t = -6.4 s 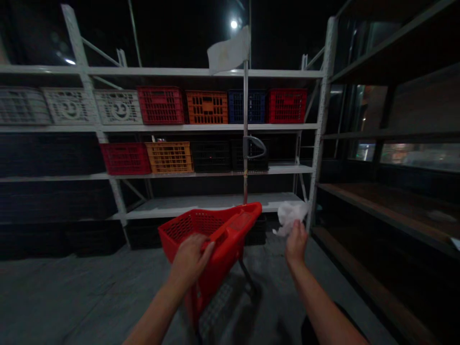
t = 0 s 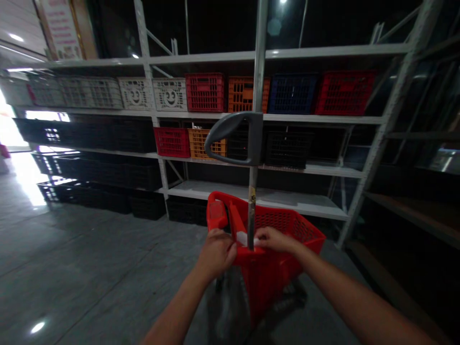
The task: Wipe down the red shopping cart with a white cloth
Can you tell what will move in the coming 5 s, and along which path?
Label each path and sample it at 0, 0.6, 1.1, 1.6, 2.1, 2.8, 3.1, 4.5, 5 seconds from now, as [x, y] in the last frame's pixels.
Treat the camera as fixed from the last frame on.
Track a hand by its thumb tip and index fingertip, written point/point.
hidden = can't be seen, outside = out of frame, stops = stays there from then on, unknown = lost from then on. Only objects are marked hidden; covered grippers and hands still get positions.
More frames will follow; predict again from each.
red shopping cart: [264, 245] [274, 256] [270, 255] [270, 251] [266, 249] [268, 250] [265, 250] [269, 254] [269, 254]
white cloth: hidden [250, 238] [240, 238] [268, 242] [306, 253] [247, 240] [323, 256] hidden hidden
left hand: [236, 245]/[232, 253] [227, 238]/[224, 247] [224, 231]/[217, 240] [217, 226]/[212, 234] [210, 223]/[205, 227] stops

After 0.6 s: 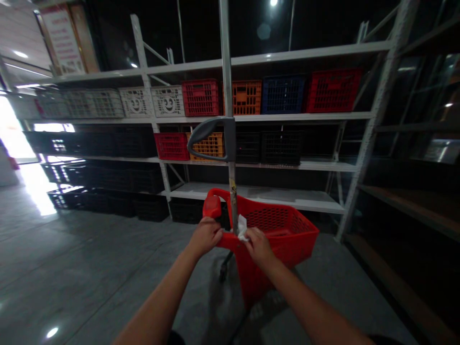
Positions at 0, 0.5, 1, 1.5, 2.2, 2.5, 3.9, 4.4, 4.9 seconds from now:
white cloth: [242, 228] [234, 229] [261, 233] [297, 241] [242, 231] [313, 243] hidden hidden [269, 323]
left hand: [222, 228]/[219, 237] [219, 223]/[214, 232] [213, 219]/[209, 227] [207, 217]/[203, 221] stops
right hand: [247, 237]/[245, 239] [238, 240]/[231, 226] [264, 240]/[256, 230] [306, 253]/[294, 240] [243, 240]/[235, 228] [319, 256]/[308, 241] [271, 207]/[273, 211] [265, 204]/[266, 206] [268, 207]/[268, 209]

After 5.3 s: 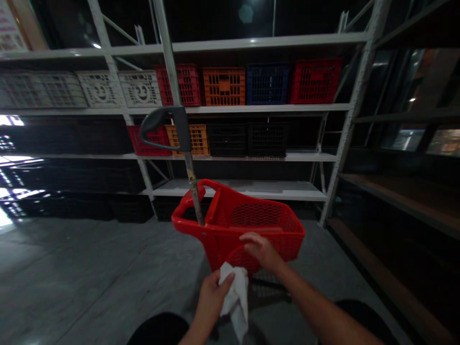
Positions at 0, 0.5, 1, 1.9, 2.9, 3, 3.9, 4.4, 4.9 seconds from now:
white cloth: [236, 295] [232, 286] [241, 273] [248, 290] [248, 220] [248, 215] [265, 218] [246, 229] [226, 227]
left hand: [236, 272]/[235, 278] [217, 258]/[216, 276] [239, 267]/[242, 277] [235, 281]/[237, 274] [258, 247]/[264, 234] [222, 231]/[227, 219] [192, 213]/[188, 221] stops
right hand: [244, 246]/[240, 239] [250, 283]/[251, 280] [255, 298]/[248, 253] [256, 269]/[261, 249] unknown

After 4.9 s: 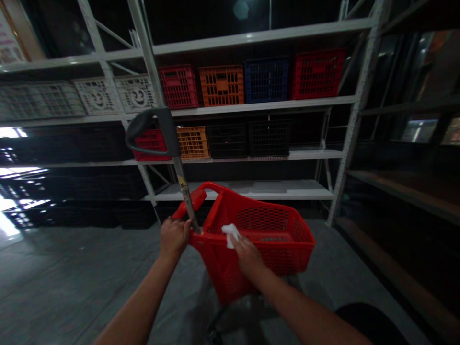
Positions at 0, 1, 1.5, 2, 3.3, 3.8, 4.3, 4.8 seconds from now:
red shopping cart: [248, 241] [244, 238] [243, 239] [239, 236] [224, 227] [228, 229] [233, 239] [236, 241]
white cloth: [231, 234] [282, 231] [210, 223] [295, 231] [269, 256] [271, 263] [282, 255] [277, 254]
left hand: [190, 220]/[187, 228] [193, 217]/[189, 224] [193, 218]/[189, 225] [188, 212]/[184, 216] [258, 253]/[256, 263] [262, 256]/[259, 265] [249, 272]/[245, 283] [253, 270]/[248, 279]
right hand: [241, 250]/[231, 235] [292, 247]/[280, 232] [215, 239]/[210, 224] [305, 248]/[291, 235] [268, 286]/[259, 270] [271, 285]/[263, 269] [295, 273]/[281, 268] [281, 267]/[269, 259]

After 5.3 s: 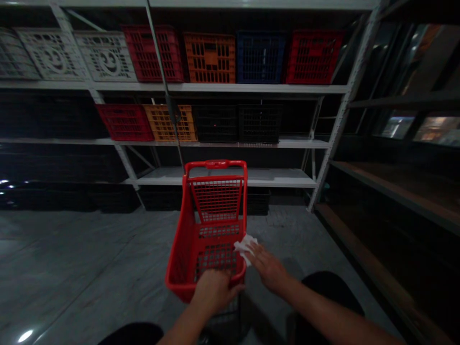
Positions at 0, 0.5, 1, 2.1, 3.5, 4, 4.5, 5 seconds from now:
red shopping cart: [211, 232] [217, 230] [221, 224] [215, 228] [219, 226] [224, 222] [220, 227] [214, 232]
white cloth: [246, 247] [240, 227] [228, 260] [229, 226] [249, 201] [195, 258] [194, 258] [267, 188]
left hand: [242, 285]/[229, 283] [230, 287]/[221, 281] [224, 282]/[216, 274] [214, 271]/[206, 273] [206, 270]/[203, 263] [203, 270]/[205, 262] unknown
right hand: [258, 263]/[244, 252] [248, 236]/[236, 232] [232, 290]/[219, 278] [231, 241]/[220, 235] [251, 205]/[243, 200] [202, 274]/[194, 262] [197, 281]/[191, 270] [269, 197]/[262, 192]

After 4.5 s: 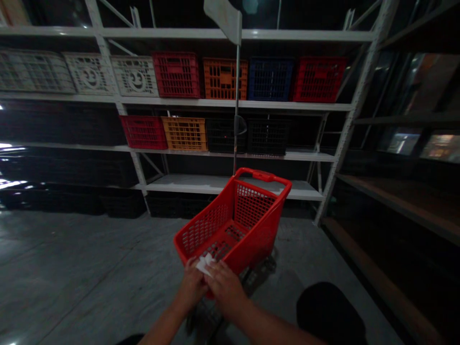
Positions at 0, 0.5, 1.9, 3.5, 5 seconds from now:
red shopping cart: [230, 235] [225, 240] [218, 242] [217, 240] [215, 233]
white cloth: [206, 265] [277, 198] [290, 203] hidden [267, 199]
right hand: [209, 289]/[202, 277] [279, 207]/[272, 201] [284, 217]/[283, 204] unknown

